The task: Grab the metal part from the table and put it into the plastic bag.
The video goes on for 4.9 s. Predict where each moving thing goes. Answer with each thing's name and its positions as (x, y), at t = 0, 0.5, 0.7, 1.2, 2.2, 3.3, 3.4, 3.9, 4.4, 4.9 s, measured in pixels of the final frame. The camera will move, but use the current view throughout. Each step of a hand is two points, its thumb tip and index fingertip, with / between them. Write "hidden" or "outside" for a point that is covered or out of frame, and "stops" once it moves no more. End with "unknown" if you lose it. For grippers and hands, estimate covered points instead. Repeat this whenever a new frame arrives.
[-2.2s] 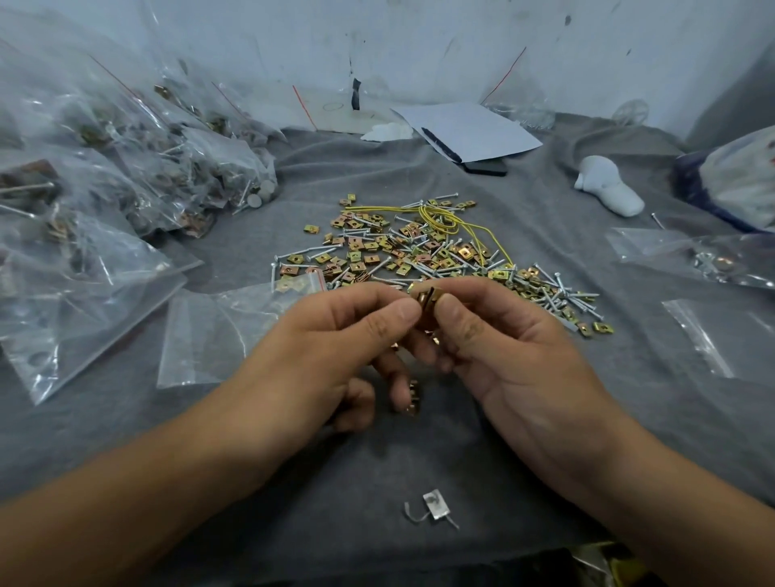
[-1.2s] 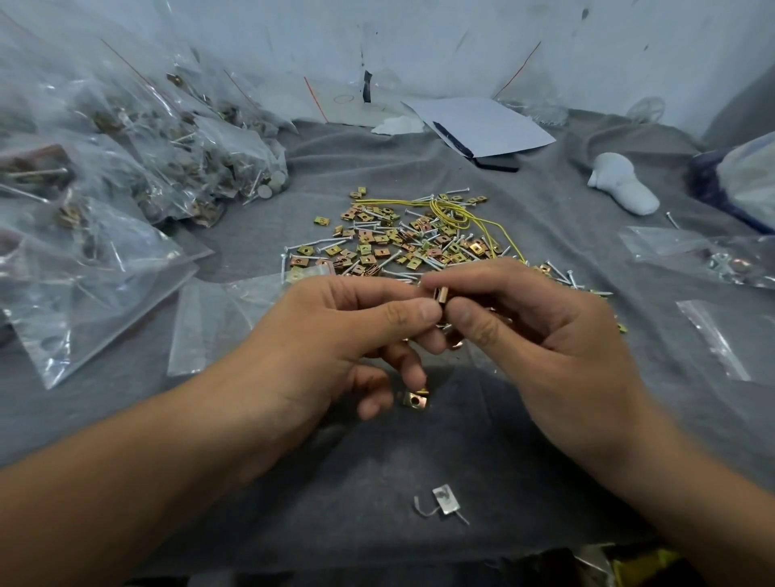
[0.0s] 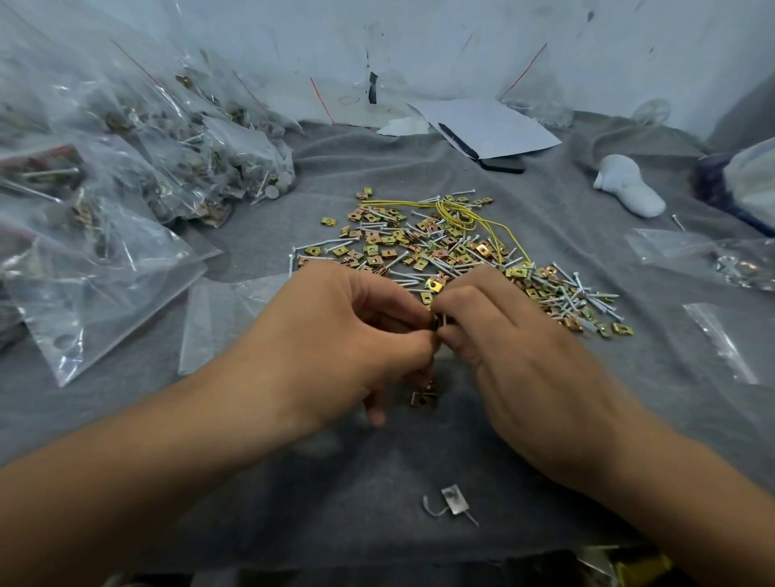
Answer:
brass clip nut: (437, 321) (430, 318) (427, 317) hidden hidden (453, 309) (449, 309) (449, 301) stops
brass clip nut: (442, 320) hidden hidden hidden hidden (458, 306) (454, 307) (452, 301) (458, 301) (459, 304)
left hand: (433, 348)/(445, 344) (427, 364)/(442, 357) (423, 345)/(437, 350) (434, 325)/(408, 362) (458, 327)/(439, 375) (444, 318)/(457, 361) (448, 327)/(462, 367) (453, 313)/(439, 332) (454, 322)/(460, 296) (453, 320)/(461, 302)
right hand: (444, 320)/(433, 319) (439, 322)/(451, 331) (437, 319)/(443, 326) (437, 316)/(448, 346) (454, 301)/(463, 332) (466, 302)/(455, 313) (462, 299)/(449, 315) (461, 303)/(449, 316) (474, 309)/(450, 318) (461, 307)/(440, 337)

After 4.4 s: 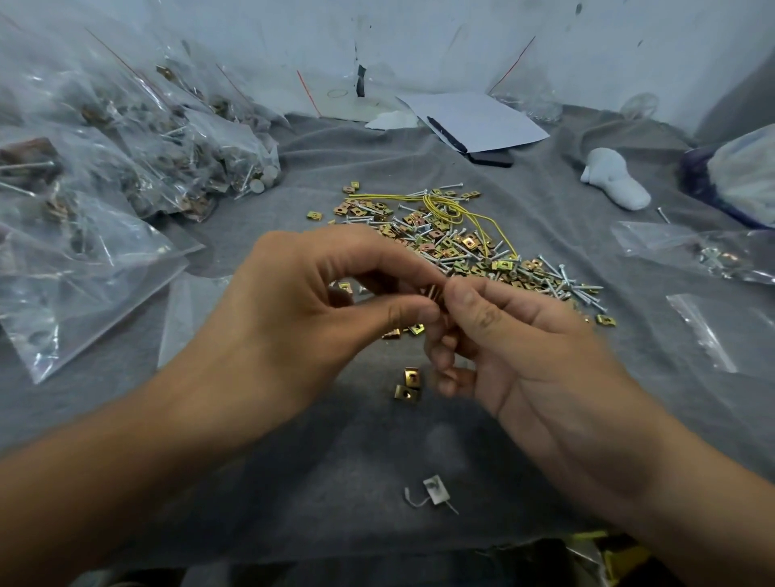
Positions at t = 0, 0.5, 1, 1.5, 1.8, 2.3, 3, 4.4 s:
left hand: (433, 313)/(440, 288) (432, 312)/(440, 294) (421, 304)/(420, 296) (421, 303)/(423, 296) (422, 307)/(428, 319) (416, 310)/(426, 318) (424, 298)/(448, 320) (416, 317)/(427, 284)
right hand: (452, 300)/(429, 310) (440, 298)/(420, 329) (438, 327)/(434, 308) (442, 309)/(447, 301) (447, 306)/(453, 305) (437, 328)/(440, 291) (449, 310)/(453, 294) (440, 325)/(428, 324)

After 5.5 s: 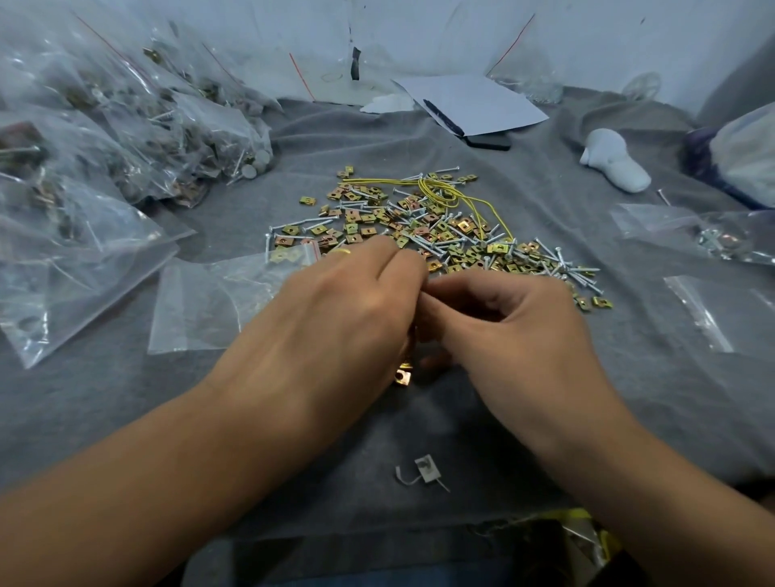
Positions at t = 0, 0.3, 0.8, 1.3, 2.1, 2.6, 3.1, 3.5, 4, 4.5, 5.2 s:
brass clip nut: hidden hidden (399, 272) (396, 274) (411, 256) (420, 252) (416, 270) (414, 266) (412, 267) (413, 261) (417, 267)
brass clip nut: hidden hidden (403, 273) (400, 275) (417, 259) (426, 253) (420, 273) (416, 272) (414, 276) (414, 266) (421, 271)
left hand: (398, 322)/(405, 292) (387, 303)/(395, 274) (394, 292)/(403, 275) (387, 311)/(406, 283) (402, 259)/(415, 266) (406, 262)/(426, 263) (408, 286)/(413, 285) (396, 269)/(412, 275) (402, 269)/(414, 274) (399, 264)/(415, 270) (402, 274)/(412, 285)
right hand: (407, 300)/(399, 294) (408, 283)/(400, 278) (408, 302)/(398, 261) (412, 288)/(408, 258) (419, 284)/(443, 267) (418, 272)/(447, 231) (424, 298)/(429, 223) (429, 293)/(435, 227) (428, 289)/(441, 227) (428, 280)/(442, 216) (423, 300)/(428, 255)

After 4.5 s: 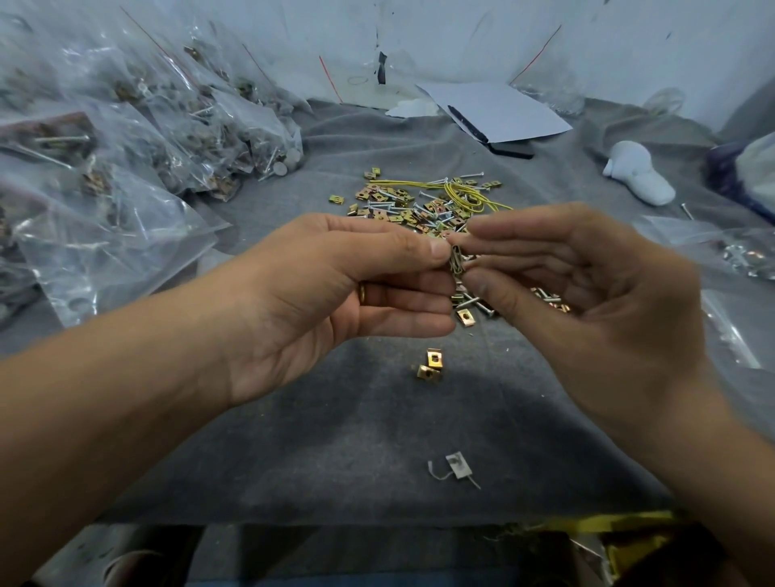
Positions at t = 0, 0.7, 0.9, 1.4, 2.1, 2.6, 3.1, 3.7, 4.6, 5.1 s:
brass clip nut: (457, 261) (459, 267) (463, 270) (460, 268) (458, 264) (458, 261) (465, 262) (470, 262) stops
brass clip nut: (458, 266) (462, 271) (465, 275) (463, 272) (462, 266) (461, 262) (469, 260) (472, 262) stops
left hand: (447, 263)/(457, 270) (446, 273)/(451, 285) (452, 274)/(457, 284) (447, 274)/(452, 275) (450, 275)/(450, 271) (451, 292)/(451, 263) (455, 294)/(446, 268) (466, 283)/(454, 282) (456, 293)/(450, 275) (456, 286)/(453, 260)
right hand: (469, 280)/(487, 219) (464, 300)/(468, 257) (464, 305)/(473, 262) (467, 297)/(466, 255) (468, 285)/(466, 266) (476, 276)/(472, 260) (487, 275)/(479, 257) (481, 282)/(473, 257) (489, 270)/(479, 262) (485, 268)/(481, 262)

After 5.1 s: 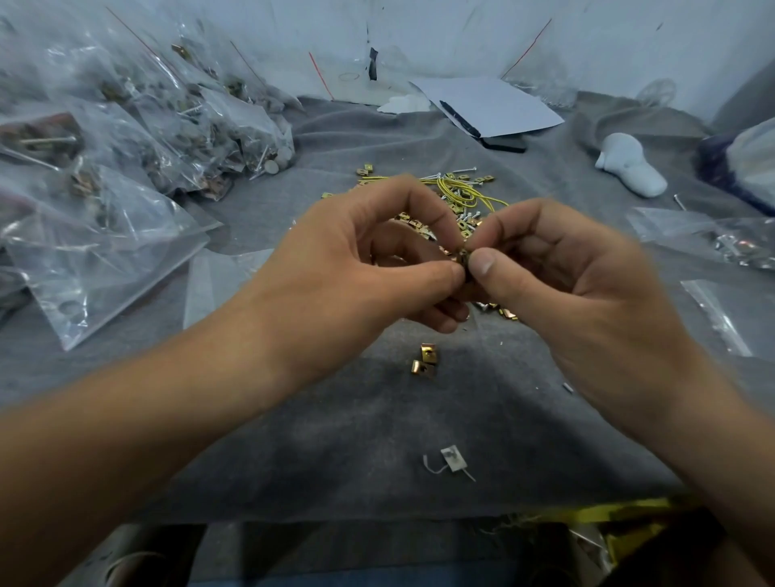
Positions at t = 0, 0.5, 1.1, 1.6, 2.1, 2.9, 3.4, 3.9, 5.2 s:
brass clip nut: (464, 259) (456, 248) (455, 252) (454, 255) (458, 262) (478, 249) (473, 256) (483, 245) (450, 259)
brass clip nut: (466, 259) (457, 252) (457, 253) (458, 254) (461, 262) (480, 248) (478, 257) (488, 244) (453, 257)
left hand: (448, 280)/(445, 254) (435, 267)/(435, 253) (442, 268)/(447, 261) (454, 266)/(449, 246) (452, 269)/(448, 242) (466, 271)/(483, 289) (444, 282)/(448, 276) (482, 274)/(492, 250) (438, 295)/(451, 309)
right hand: (476, 261)/(472, 255) (462, 281)/(467, 251) (458, 289)/(467, 260) (456, 281)/(451, 257) (466, 279)/(441, 257) (458, 266)/(467, 243) unknown

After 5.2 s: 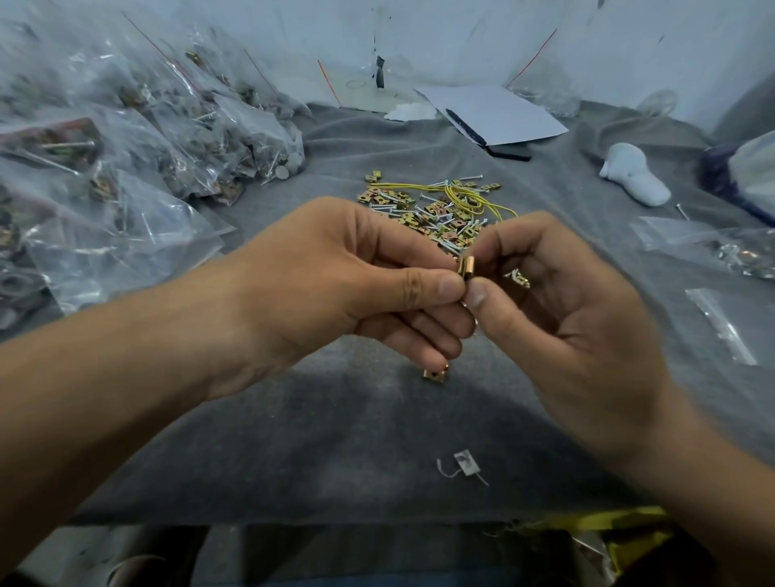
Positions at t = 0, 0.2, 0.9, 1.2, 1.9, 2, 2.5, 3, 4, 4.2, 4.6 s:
brass clip nut: (466, 266) (464, 257) (475, 270) (462, 264) (457, 282) (456, 284) (452, 295) hidden hidden (428, 342) (428, 342)
brass clip nut: (470, 265) (468, 256) (478, 266) (466, 262) (462, 280) (461, 282) (458, 294) (468, 305) hidden hidden (447, 294)
left hand: (457, 302)/(468, 316) (454, 287)/(468, 306) (470, 303)/(472, 324) (456, 300)/(460, 313) (464, 289)/(455, 297) (464, 288)/(455, 296) (443, 307)/(434, 327) (454, 316)/(434, 343) (428, 316)/(420, 322) (423, 314)/(400, 321) (447, 325)/(455, 292)
right hand: (469, 287)/(466, 266) (472, 275)/(467, 250) (483, 270)/(465, 274) (472, 268)/(465, 264) (480, 254)/(469, 276) (481, 247)/(472, 275) (469, 280)/(459, 314) (448, 312)/(459, 293) (474, 266)/(453, 248) (468, 294)/(449, 249) (451, 305)/(462, 274)

